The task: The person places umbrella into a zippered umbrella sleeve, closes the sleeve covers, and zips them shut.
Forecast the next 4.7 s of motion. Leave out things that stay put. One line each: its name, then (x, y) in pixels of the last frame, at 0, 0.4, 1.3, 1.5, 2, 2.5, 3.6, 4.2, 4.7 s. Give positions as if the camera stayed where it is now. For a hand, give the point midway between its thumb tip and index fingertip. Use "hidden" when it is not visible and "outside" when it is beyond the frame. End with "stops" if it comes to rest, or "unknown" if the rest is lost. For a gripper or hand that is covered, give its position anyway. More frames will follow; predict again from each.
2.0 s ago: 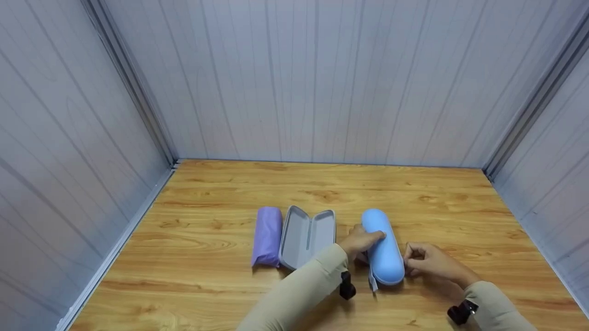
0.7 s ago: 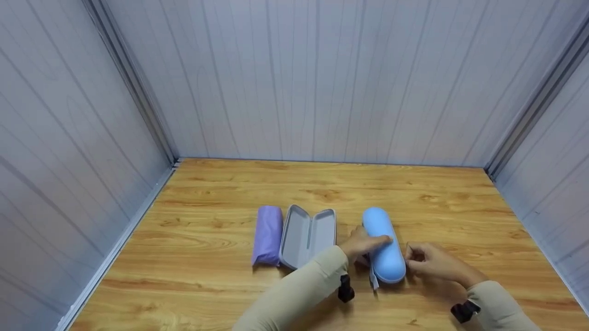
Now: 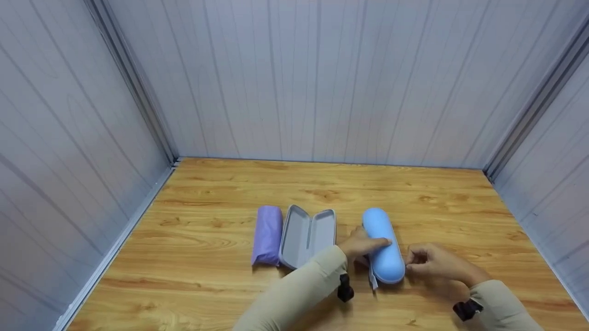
right hand: (404, 267) (405, 271) (407, 276) (407, 278) (406, 281) (402, 284) (400, 281) (403, 255) (395, 233)

